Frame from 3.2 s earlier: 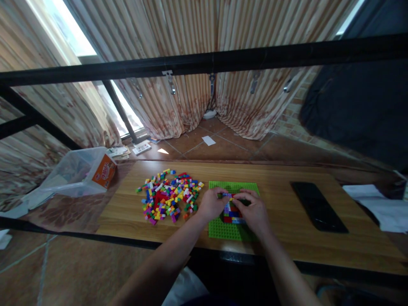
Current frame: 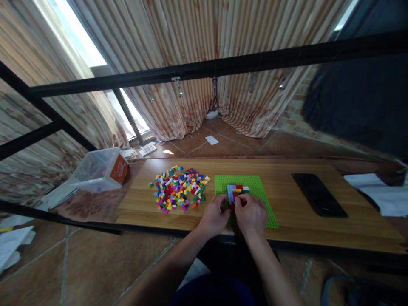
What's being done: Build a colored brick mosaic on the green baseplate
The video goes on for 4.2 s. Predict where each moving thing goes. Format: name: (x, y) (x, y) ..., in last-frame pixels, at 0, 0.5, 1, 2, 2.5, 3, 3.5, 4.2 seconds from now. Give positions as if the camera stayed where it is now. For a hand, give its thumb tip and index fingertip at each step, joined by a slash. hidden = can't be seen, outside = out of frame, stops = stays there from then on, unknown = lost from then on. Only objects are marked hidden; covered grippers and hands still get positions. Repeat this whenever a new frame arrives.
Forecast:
long red brick: (228, 211) (232, 203) stops
left hand: (228, 212)/(229, 197) (229, 213)/(231, 198) (229, 213)/(231, 199) (235, 210)/(230, 201) (230, 215)/(229, 200) (178, 218)/(182, 210) (178, 219)/(181, 214) (180, 214)/(185, 203)
right hand: (239, 197)/(238, 199) (235, 202)/(235, 196) (237, 202)/(233, 195) (256, 203)/(254, 198) (260, 216)/(260, 211) (211, 221)/(208, 215) (183, 213)/(185, 211) (187, 208)/(186, 212)

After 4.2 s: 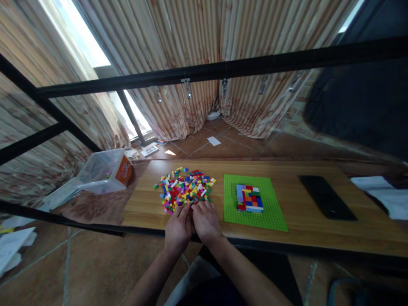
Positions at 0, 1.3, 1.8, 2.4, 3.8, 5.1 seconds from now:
left hand: (187, 216)/(191, 205) (189, 212)/(191, 205) (189, 213)/(192, 206) (189, 214)/(192, 206) (177, 193)/(178, 192) (180, 190)/(183, 183)
right hand: (194, 210)/(192, 214) (260, 183)/(254, 185) (259, 183)/(253, 187) (257, 186)/(252, 188) unknown

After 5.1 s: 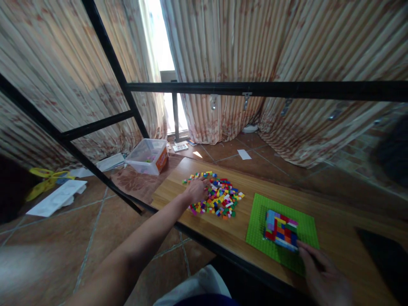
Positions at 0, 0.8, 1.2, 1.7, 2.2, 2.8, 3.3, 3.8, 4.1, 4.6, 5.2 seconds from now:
magenta brick: hidden (260, 228) (268, 236) (312, 245) (294, 220) (292, 219) (292, 217) (292, 218) (294, 221) stops
small pink brick: hidden hidden (262, 232) (254, 230) (236, 219) (237, 221) (236, 223) (236, 222) (244, 231) (257, 240) (250, 223)
small orange brick: hidden hidden (263, 245) (253, 239) hidden hidden hidden hidden (242, 237) (256, 252) (233, 234)
left hand: (206, 191)/(211, 186) (258, 225)/(254, 226) (271, 238)/(266, 242) (261, 232)/(254, 237) (238, 222)/(233, 228) (240, 224)/(236, 231) (239, 225)/(236, 230) (242, 225)/(237, 232) (246, 232)/(241, 231) (261, 246)/(258, 244) (236, 229)/(234, 228)
right hand: (302, 251)/(298, 246) (256, 232)/(254, 225) (267, 240)/(264, 235) (312, 244)/(308, 240) (299, 223)/(296, 222) (295, 222)/(295, 220) (293, 215)/(290, 218) (292, 215)/(289, 218) (312, 221)/(301, 218) (260, 247)/(252, 235) (250, 226)/(247, 221)

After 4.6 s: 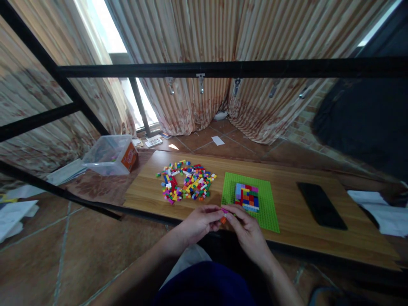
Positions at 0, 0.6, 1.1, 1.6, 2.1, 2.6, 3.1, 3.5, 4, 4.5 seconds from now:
small pink brick: (224, 211) (219, 199) hidden hidden hidden hidden hidden hidden hidden hidden
small orange brick: (224, 220) (205, 211) (202, 206) (199, 201) (212, 205) (255, 209) (257, 194) (253, 192) stops
left hand: (226, 214)/(226, 214) (206, 207)/(206, 207) (195, 200)/(198, 199) (199, 202)/(200, 198) (211, 205)/(210, 203) (190, 184)/(193, 182) (186, 180)/(190, 179) (188, 180)/(191, 179) (189, 181)/(191, 180) (184, 183)/(187, 183)
right hand: (227, 215)/(220, 208) (219, 201)/(217, 198) (209, 196)/(205, 189) (202, 201)/(200, 200) (213, 205)/(210, 206) (257, 208)/(254, 204) (259, 195)/(257, 193) (253, 191)/(252, 188) (253, 190)/(253, 188) (252, 186)/(252, 186)

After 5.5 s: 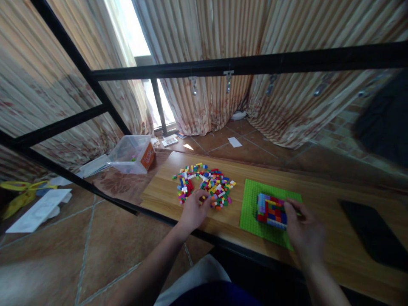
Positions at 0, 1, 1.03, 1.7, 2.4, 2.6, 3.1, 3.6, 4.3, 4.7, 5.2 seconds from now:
small dark brick: hidden (245, 220) (245, 220) (293, 211) (285, 207) (285, 207) (286, 205) (289, 204) (280, 199) hidden hidden
small dark brick: hidden (238, 219) (239, 219) (232, 216) (230, 216) (230, 217) (230, 217) (230, 217) (230, 217) (238, 222) (240, 224)
left hand: (210, 199)/(212, 199) (251, 223)/(246, 224) (251, 223)/(246, 224) (242, 220)/(237, 219) (240, 219)/(233, 218) (239, 220)/(233, 219) (239, 220)/(232, 219) (239, 220)/(233, 220) (240, 220)/(235, 221) (241, 224)/(240, 221) (239, 224)/(241, 224)
right hand: (284, 205)/(282, 201) (246, 221)/(243, 218) (247, 221)/(244, 219) (296, 211)/(293, 210) (290, 206)/(285, 207) (290, 206)/(286, 206) (289, 206)/(283, 205) (290, 204)/(287, 200) (282, 198)/(277, 198) (278, 213)/(271, 207) (244, 229)/(240, 226)

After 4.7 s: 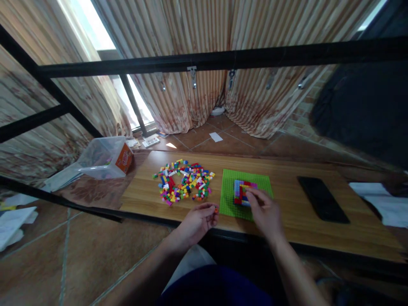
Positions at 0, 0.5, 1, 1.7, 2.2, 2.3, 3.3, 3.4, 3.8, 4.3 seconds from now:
small dark brick: (215, 208) (217, 210) (249, 208) (243, 188) (242, 187) (242, 186) (242, 185) (242, 185) (241, 185) hidden
small blue brick: hidden hidden (212, 208) hidden hidden hidden hidden hidden (217, 199) (223, 202)
left hand: (217, 209)/(217, 207) (215, 210)/(218, 210) (212, 205)/(214, 210) (209, 190)/(207, 191) (209, 190)/(207, 190) (209, 190)/(207, 190) (211, 197)/(213, 196) (212, 198)/(214, 197) (218, 200)/(217, 204) (222, 207)/(227, 210)
right hand: (247, 194)/(243, 191) (220, 214)/(217, 211) (251, 206)/(253, 205) (249, 189)/(241, 188) (246, 188)/(242, 191) (246, 187)/(241, 190) (243, 184)/(245, 182) (243, 184)/(245, 181) (244, 183)/(245, 181) (230, 205)/(225, 199)

